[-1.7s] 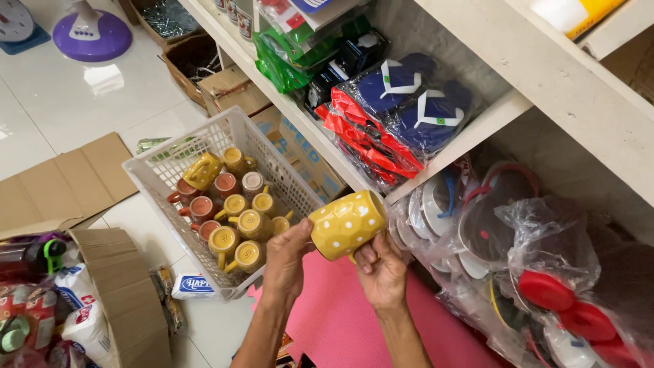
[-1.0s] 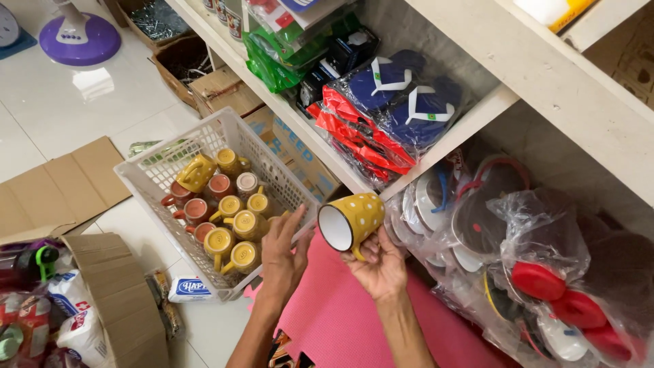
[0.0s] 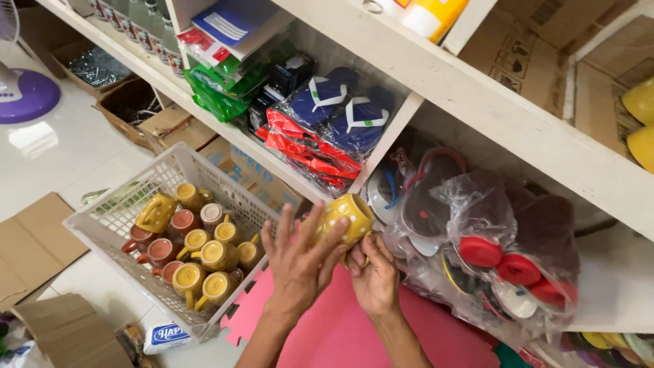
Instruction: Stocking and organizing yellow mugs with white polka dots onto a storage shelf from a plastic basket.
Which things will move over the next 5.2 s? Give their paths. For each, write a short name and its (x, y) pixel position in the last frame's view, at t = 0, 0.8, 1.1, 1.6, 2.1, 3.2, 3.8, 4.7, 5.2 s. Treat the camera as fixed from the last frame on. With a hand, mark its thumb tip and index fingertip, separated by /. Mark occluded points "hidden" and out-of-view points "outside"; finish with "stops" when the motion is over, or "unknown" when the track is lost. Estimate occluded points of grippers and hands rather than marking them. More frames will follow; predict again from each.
yellow polka-dot mug: (345, 219) (394, 241) (496, 252) outside outside outside outside outside outside
left hand: (341, 247)/(342, 219) (389, 272)/(372, 207) (487, 300)/(474, 207) outside outside outside outside outside outside
right hand: (373, 235)/(364, 240) (446, 274)/(438, 269) (543, 304)/(546, 301) outside outside outside outside outside outside

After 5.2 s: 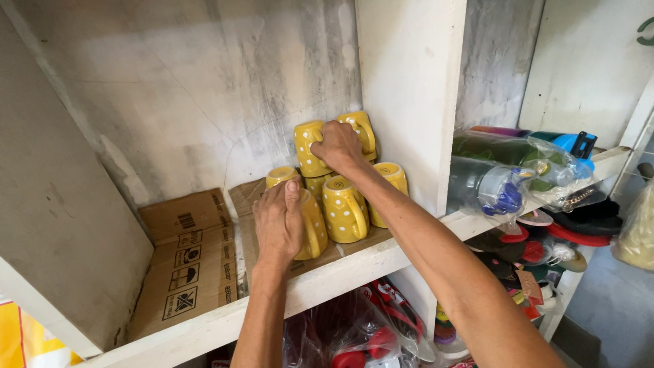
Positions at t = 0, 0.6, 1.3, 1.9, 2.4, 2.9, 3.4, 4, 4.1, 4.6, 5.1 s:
yellow polka-dot mug: (358, 132) (358, 132) (358, 132) (358, 132) (358, 132) (351, 141) (352, 141) (348, 141) (355, 137) stops
right hand: (318, 147)/(329, 147) (316, 144)/(332, 146) (343, 120)/(353, 115) (328, 144)/(328, 135) (322, 146)/(324, 136) (359, 130)/(365, 114) (366, 141)/(372, 130) (356, 128)/(363, 123) (341, 130)/(348, 128) (323, 146)/(326, 131) (322, 146)/(324, 132)

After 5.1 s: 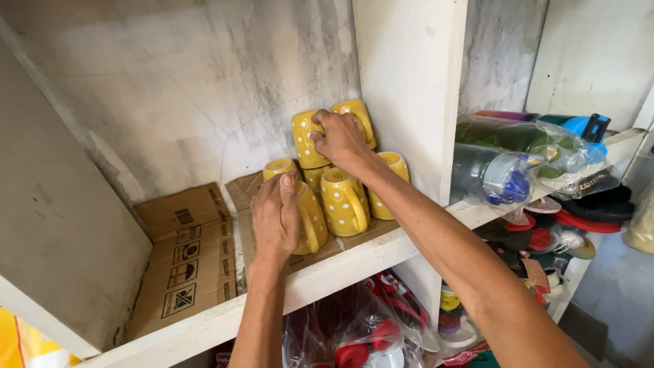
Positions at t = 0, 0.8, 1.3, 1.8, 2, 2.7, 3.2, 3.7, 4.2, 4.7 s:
left hand: (284, 179)/(295, 171) (237, 176)/(258, 163) outside outside outside outside outside outside outside outside
right hand: (314, 134)/(316, 119) (262, 217)/(261, 217) outside outside outside outside outside outside outside outside

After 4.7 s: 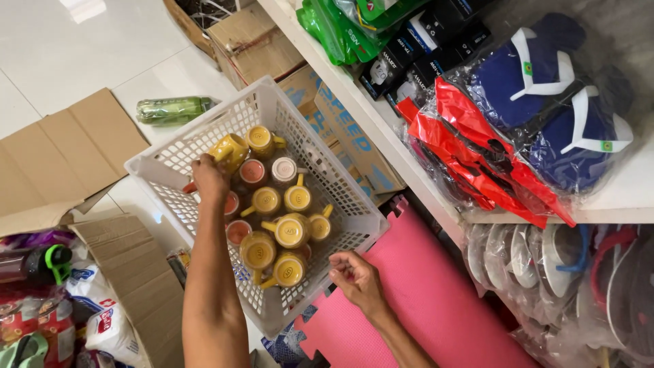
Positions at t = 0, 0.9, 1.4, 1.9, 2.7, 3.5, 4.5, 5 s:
yellow polka-dot mug: (227, 153) (254, 160) (365, 257) (466, 306) outside outside hidden hidden
left hand: (220, 162)/(211, 158) (246, 184)/(238, 184) (342, 272)/(342, 254) (423, 355)/(440, 342) outside/(513, 337) outside outside unknown
right hand: (331, 272)/(330, 262) (330, 275)/(329, 264) (361, 265)/(347, 266) (440, 300)/(428, 289) outside outside outside unknown

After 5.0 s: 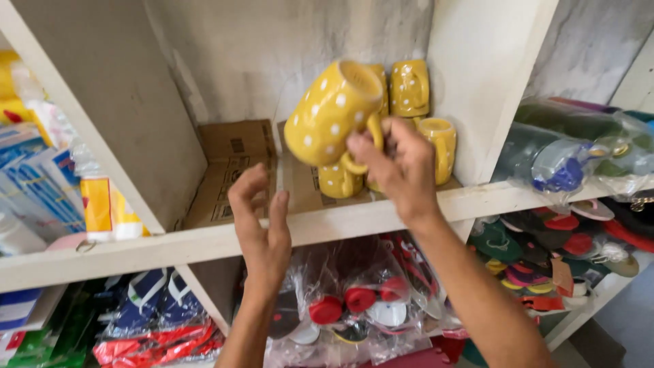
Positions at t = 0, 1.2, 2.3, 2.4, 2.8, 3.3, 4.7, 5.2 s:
yellow polka-dot mug: (333, 113) (321, 92) (321, 97) (320, 95) (320, 98) (323, 96) (320, 103) (320, 103)
left hand: (282, 193)/(262, 175) (292, 103)/(306, 115) (309, 106)/(314, 116) (313, 106)/(310, 115) (310, 106)/(318, 121) (307, 102)/(320, 116) (262, 166)/(261, 140) outside/(256, 364)
right hand: (356, 141)/(362, 146) (326, 96)/(341, 96) (326, 94)/(345, 107) (327, 93)/(338, 106) (325, 92)/(341, 102) (330, 87)/(338, 88) (301, 185)/(304, 194) (267, 337)/(285, 340)

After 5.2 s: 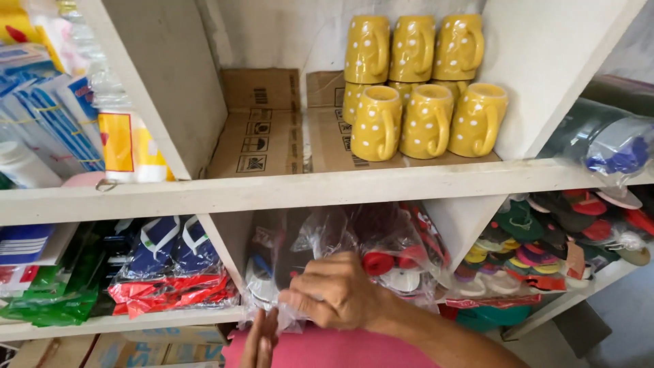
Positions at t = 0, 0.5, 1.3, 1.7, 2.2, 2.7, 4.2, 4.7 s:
left hand: (260, 350)/(255, 324) outside/(257, 363) outside outside outside outside outside outside
right hand: (284, 296)/(302, 299) outside outside outside outside outside outside outside

